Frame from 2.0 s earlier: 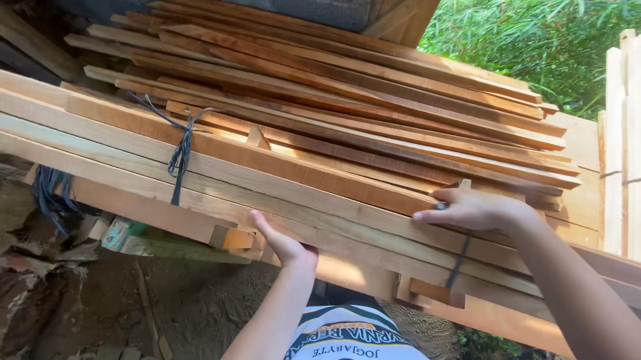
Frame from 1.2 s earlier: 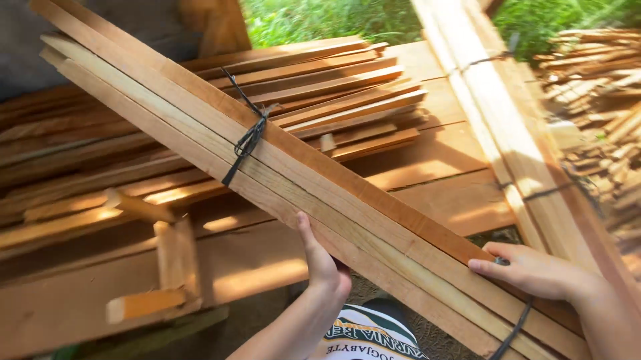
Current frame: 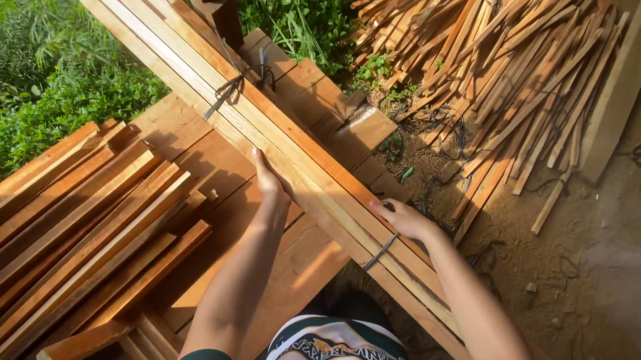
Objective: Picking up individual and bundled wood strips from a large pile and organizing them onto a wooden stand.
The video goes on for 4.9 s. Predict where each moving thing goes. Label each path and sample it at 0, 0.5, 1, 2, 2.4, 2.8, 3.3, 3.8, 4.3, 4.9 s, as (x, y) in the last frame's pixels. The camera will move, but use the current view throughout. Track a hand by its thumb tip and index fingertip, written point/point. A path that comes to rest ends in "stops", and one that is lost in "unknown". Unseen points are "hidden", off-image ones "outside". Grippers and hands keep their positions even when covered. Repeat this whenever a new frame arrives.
tied bundle of wood strips: (306, 175) (296, 176) (300, 175) (293, 159) (297, 151) (296, 147) stops
left hand: (252, 147)/(266, 155) (258, 130)/(266, 157) (264, 130)/(271, 158) (324, 217)/(338, 231) (327, 219)/(344, 228) (327, 222)/(340, 224) (321, 217)/(347, 223) (317, 218)/(341, 219) (327, 221)/(349, 223) (330, 215)/(338, 207)
right hand: (369, 204)/(380, 207) (355, 196)/(368, 210) (355, 194)/(366, 211) (388, 202)/(381, 210) (379, 198)/(377, 196) (380, 192)/(372, 186) (377, 185)/(370, 189) (372, 185)/(366, 187) (371, 197)/(372, 190) (364, 190)/(374, 179)

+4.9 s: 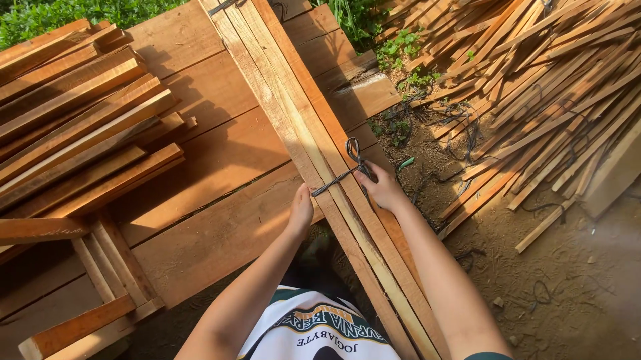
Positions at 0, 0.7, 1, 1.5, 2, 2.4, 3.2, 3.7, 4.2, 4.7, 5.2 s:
tied bundle of wood strips: (283, 100) (332, 34) stops
shorter wood strip: hidden hidden (33, 236) (33, 236) (33, 236) (33, 236) (33, 236) (33, 236) (25, 246) outside outside
left hand: (307, 187)/(316, 181) (136, 240)/(92, 219) (43, 294)/outside outside outside outside outside outside (16, 262)/(0, 251) outside outside
right hand: (352, 174)/(363, 165) (217, 242)/(219, 204) (95, 291)/(87, 249) (18, 310)/(6, 272) outside outside outside (13, 229)/(16, 209) (47, 222)/(26, 210) outside outside

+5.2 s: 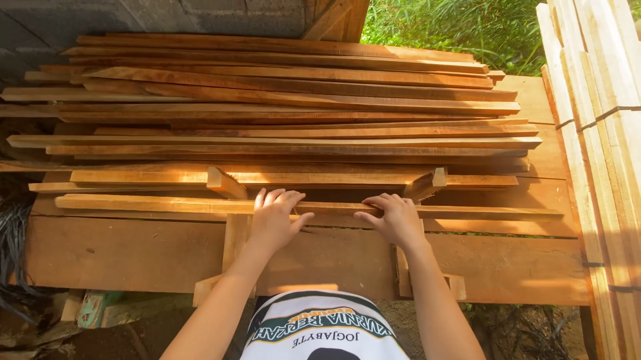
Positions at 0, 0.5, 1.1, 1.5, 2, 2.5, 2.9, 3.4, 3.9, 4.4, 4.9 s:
shorter wood strip: (312, 208) (323, 209) (322, 249) (321, 263) (321, 261) (322, 272) stops
orange-brown wood strip: (295, 179) (295, 179) (295, 179) (295, 179) (295, 179) (295, 179) (298, 179) (331, 159) (297, 184) (258, 208) (304, 219)
left hand: (312, 215)/(303, 196) (303, 216)/(300, 202) (298, 252)/(293, 239) (295, 269)/(291, 258) (297, 265)/(290, 257) (300, 195)/(292, 174) (291, 187)/(287, 174) (278, 159)/(276, 152) (284, 195)/(283, 181) (296, 221)/(294, 200) (293, 229)/(293, 214)
right hand: (359, 214)/(365, 204) (347, 216)/(352, 202) (348, 252)/(354, 244) (351, 269)/(354, 260) (348, 267)/(354, 258) (349, 191)/(356, 172) (358, 187)/(357, 172) (365, 171)/(368, 148) (360, 189)/(363, 175) (352, 225)/(356, 212) (342, 227)/(340, 211)

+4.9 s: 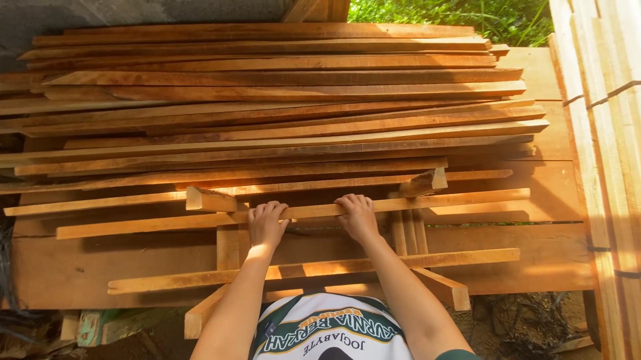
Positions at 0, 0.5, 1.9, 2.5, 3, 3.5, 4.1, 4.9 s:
orange-brown wood strip: (298, 212) (297, 232) (297, 259) (301, 259) (301, 255) (299, 258) stops
left hand: (287, 222)/(286, 207) (296, 237)/(291, 226) (303, 273)/(292, 247) (304, 273)/(295, 248) (304, 272)/(294, 245) (303, 273)/(294, 247) (305, 272)/(295, 250) (270, 197)/(266, 187)
right hand: (338, 218)/(336, 202) (338, 237)/(342, 225) (330, 262)/(346, 250) (336, 264)/(341, 250) (334, 262)/(341, 245) (325, 260)/(340, 250) (324, 259)/(341, 252) (340, 191)/(342, 182)

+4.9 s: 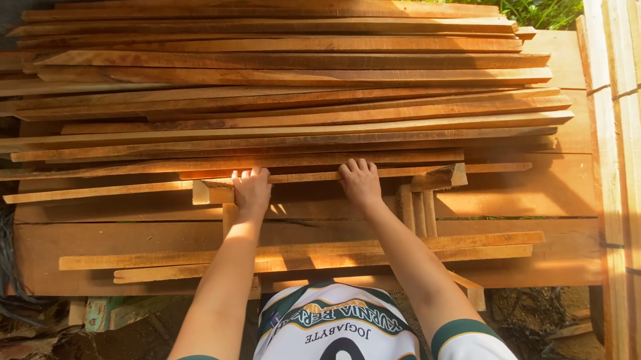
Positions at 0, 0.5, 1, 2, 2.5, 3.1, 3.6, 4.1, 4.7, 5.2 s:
long thin wood strip: (280, 178) (304, 153) (308, 224) (311, 239) (310, 241) (311, 242) (315, 223) (317, 208) stops
left hand: (269, 186)/(266, 175) (306, 163)/(300, 148) (314, 231)/(303, 214) (303, 247)/(296, 228) (305, 256)/(293, 227) (307, 256)/(294, 230) (305, 230)/(288, 204) (293, 190)/(279, 163) (291, 182)/(280, 163) (279, 169)/(269, 146)
right hand: (343, 181)/(345, 172) (345, 166)/(346, 145) (352, 234)/(359, 214) (332, 238)/(338, 230) (331, 239)/(343, 230) (329, 245)/(342, 232) (330, 227)/(342, 215) (339, 187)/(351, 160) (342, 179)/(349, 155) (336, 163)/(343, 147)

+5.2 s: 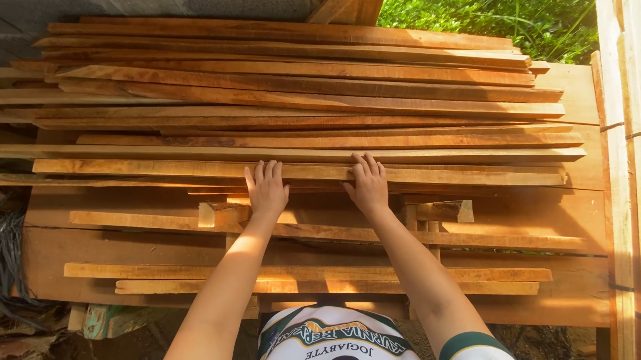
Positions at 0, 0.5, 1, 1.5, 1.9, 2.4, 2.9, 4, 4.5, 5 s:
long tan wood strip: (301, 171) (309, 176) (337, 250) (321, 255) (323, 254) (326, 261) (322, 266) (326, 259) (323, 263) (327, 255)
left hand: (288, 188)/(279, 165) (291, 186)/(288, 168) (312, 260)/(308, 237) (318, 262)/(317, 247) (321, 261)/(317, 244) (327, 275)/(317, 247) (310, 292)/(316, 268) (309, 291)/(316, 274) stops
right hand: (345, 186)/(353, 171) (355, 186)/(361, 166) (366, 262)/(375, 238) (351, 265)/(361, 251) (348, 259)/(356, 247) (347, 261)/(357, 251) (345, 267)/(356, 255) (339, 259)/(341, 247) (335, 269)/(338, 250) (332, 257)/(338, 243)

